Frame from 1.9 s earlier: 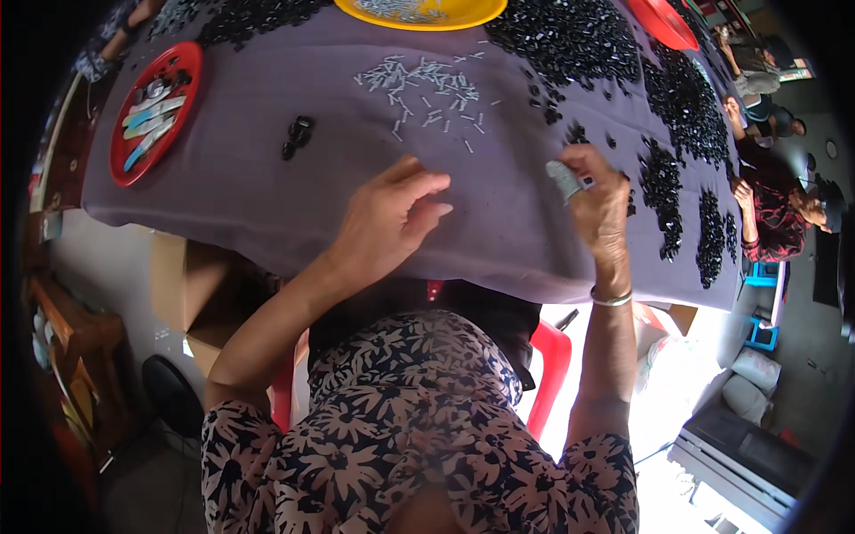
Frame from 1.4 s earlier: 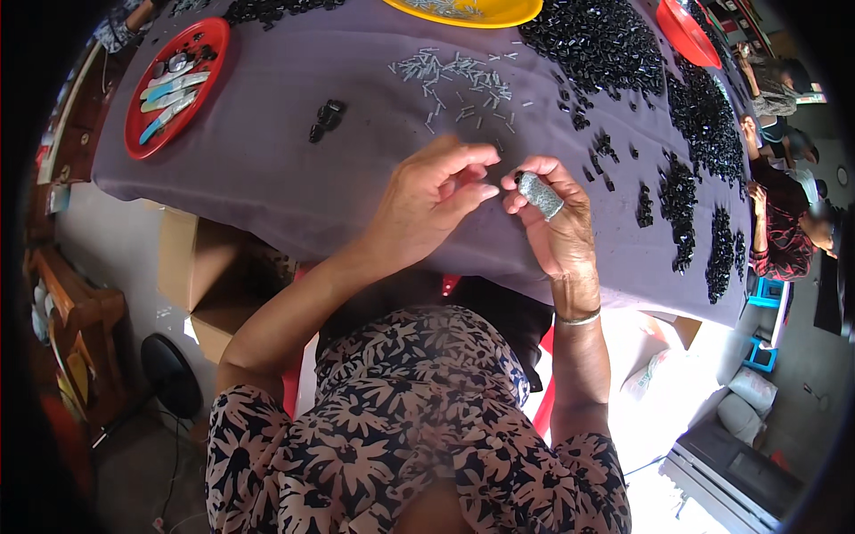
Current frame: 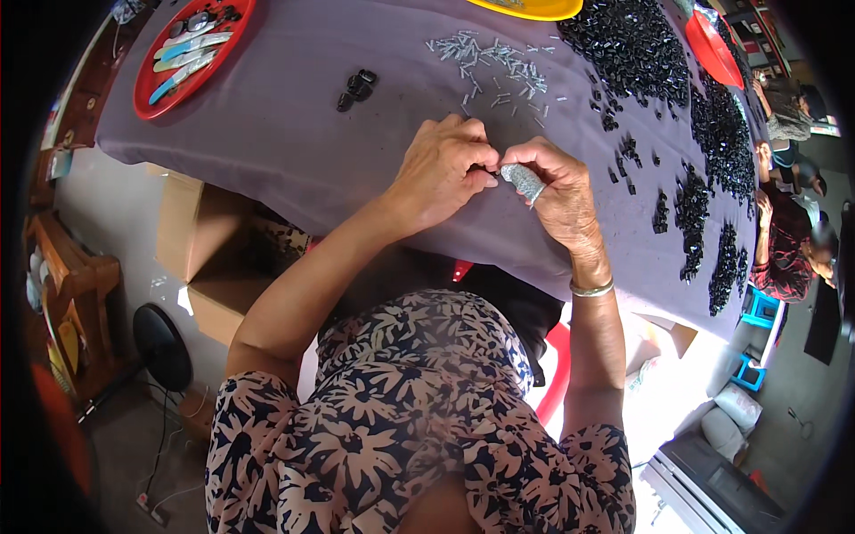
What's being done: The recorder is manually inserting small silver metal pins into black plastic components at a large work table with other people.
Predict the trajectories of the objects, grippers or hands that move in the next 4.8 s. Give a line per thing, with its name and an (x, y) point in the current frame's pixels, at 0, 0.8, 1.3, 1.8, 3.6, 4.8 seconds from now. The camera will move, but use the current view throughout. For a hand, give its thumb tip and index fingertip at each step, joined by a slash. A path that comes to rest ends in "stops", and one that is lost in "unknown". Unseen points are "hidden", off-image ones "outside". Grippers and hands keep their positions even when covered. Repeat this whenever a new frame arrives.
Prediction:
small black plastic component: (494, 172) (487, 167) (480, 161) (485, 175) (500, 171) (486, 173)
left hand: (490, 183)/(490, 173) (484, 179)/(485, 169) (465, 175)/(476, 166) (479, 178)/(484, 169) (492, 176)/(494, 171) (486, 189)/(490, 175)
right hand: (507, 169)/(506, 161) (513, 184)/(500, 167) (494, 179)/(490, 166) (626, 190)/(630, 175) (526, 173)/(512, 157) (494, 178)/(501, 174)

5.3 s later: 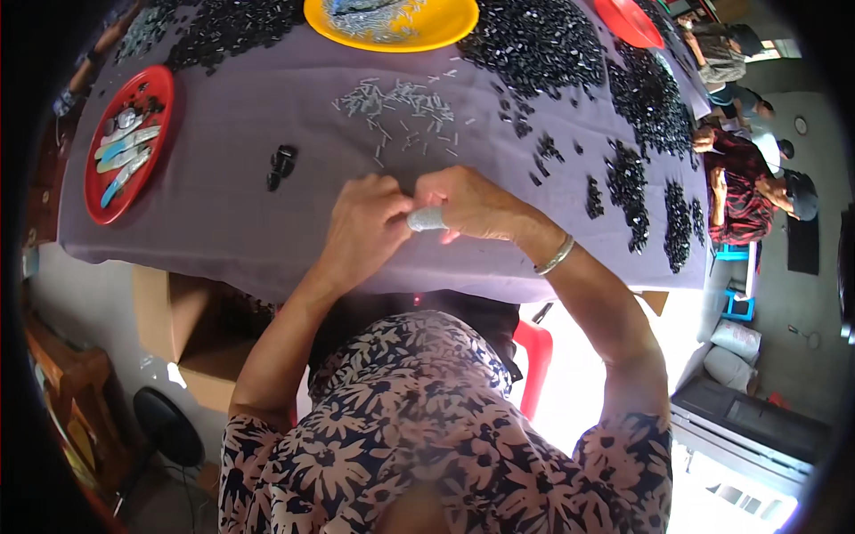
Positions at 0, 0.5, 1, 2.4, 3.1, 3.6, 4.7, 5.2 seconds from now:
small black plastic component: (406, 215) (290, 170) hidden hidden hidden hidden hidden hidden
left hand: (411, 221)/(407, 211) (298, 166)/(296, 151) (379, 190)/(382, 171) (416, 203)/(418, 191) (425, 212)/(425, 188) (423, 213)/(429, 196) (414, 208)/(418, 204) (413, 209)/(412, 202)
right hand: (414, 227)/(424, 219) (563, 221)/(568, 215) (582, 203)/(592, 192) (535, 155)/(537, 144) (438, 187)/(440, 183) (431, 203)/(431, 197) (442, 193)/(437, 192) (431, 196)/(431, 193)

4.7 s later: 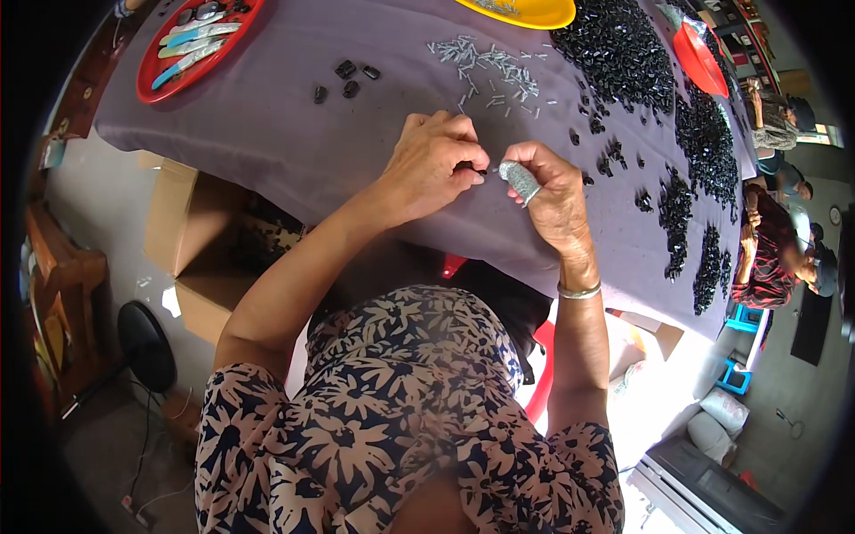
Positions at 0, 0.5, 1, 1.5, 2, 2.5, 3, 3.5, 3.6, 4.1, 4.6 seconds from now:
right hand: (507, 165)/(503, 162) (495, 166)/(496, 163) (493, 170)/(493, 161) (482, 171)/(483, 161) (604, 187)/(604, 180) (574, 179)/(584, 174) (505, 170)/(504, 157) (500, 172)/(492, 156) (500, 171)/(490, 157) (495, 171)/(492, 167) (485, 168)/(492, 164)

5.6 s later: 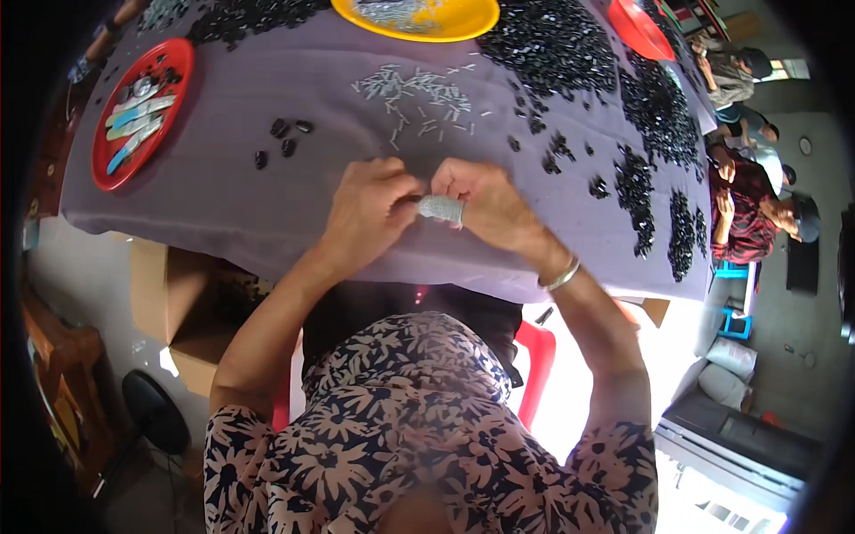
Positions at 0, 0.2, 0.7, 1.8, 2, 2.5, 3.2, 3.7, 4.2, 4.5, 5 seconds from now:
small black plastic component: (414, 200) (350, 159) hidden hidden hidden hidden hidden hidden hidden hidden hidden
left hand: (416, 204)/(416, 195) (349, 164)/(347, 151) (379, 159)/(386, 138) (408, 177)/(408, 172) (410, 180)/(409, 173) (417, 205)/(420, 177) (396, 194)/(393, 185) (425, 194)/(424, 187) (428, 192)/(426, 187) (427, 193)/(425, 188) (416, 191)/(422, 184)
right hand: (427, 216)/(442, 211) (469, 238)/(480, 224) (551, 209)/(555, 197) (563, 180)/(565, 174) (549, 187)/(553, 182) (425, 197)/(424, 187) (406, 136)/(403, 129) (451, 176)/(448, 172) (444, 182)/(437, 155) (440, 182)/(432, 157) (437, 188)/(423, 176)

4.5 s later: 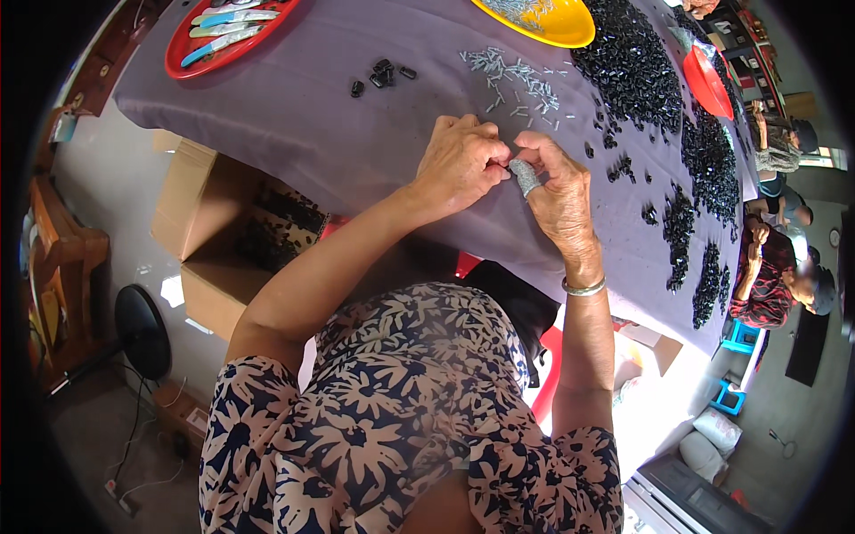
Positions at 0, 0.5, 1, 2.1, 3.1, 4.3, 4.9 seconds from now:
right hand: (518, 166)/(519, 139) (517, 169)/(510, 152) (518, 165)/(514, 148) (540, 173)/(545, 168) (591, 183)/(598, 176) (524, 169)/(517, 156) (519, 169)/(515, 160)

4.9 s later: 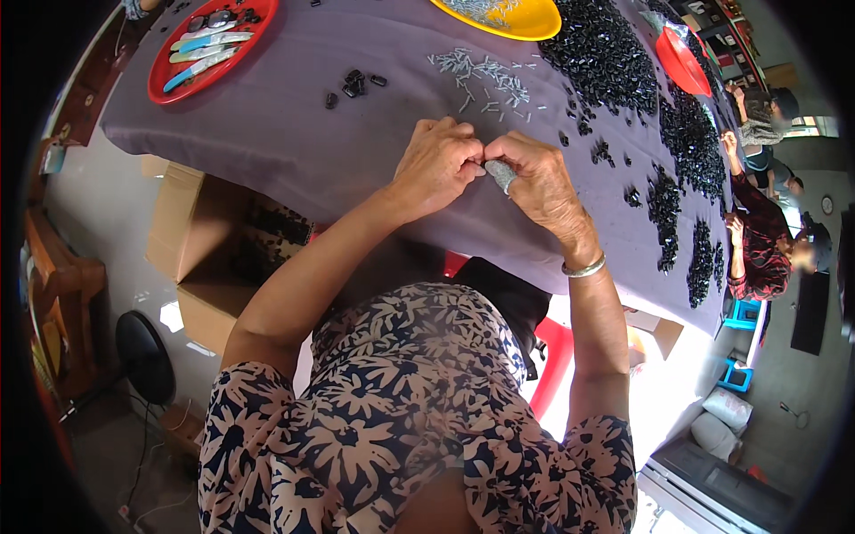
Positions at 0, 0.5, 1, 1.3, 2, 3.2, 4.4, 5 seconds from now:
left hand: (477, 169)/(474, 165) (489, 175)/(491, 154) (481, 179)/(499, 157) (476, 178)/(486, 161) (519, 194)/(530, 174) (571, 227)/(585, 230) (503, 264)/(527, 251) (468, 282)/(508, 259)
right hand: (494, 165)/(489, 156) (486, 175)/(492, 171) (483, 185)/(495, 185) (504, 174)/(506, 177) (565, 177)/(558, 175) (578, 175)/(549, 153) (515, 290)/(469, 184) (440, 296)/(398, 309)

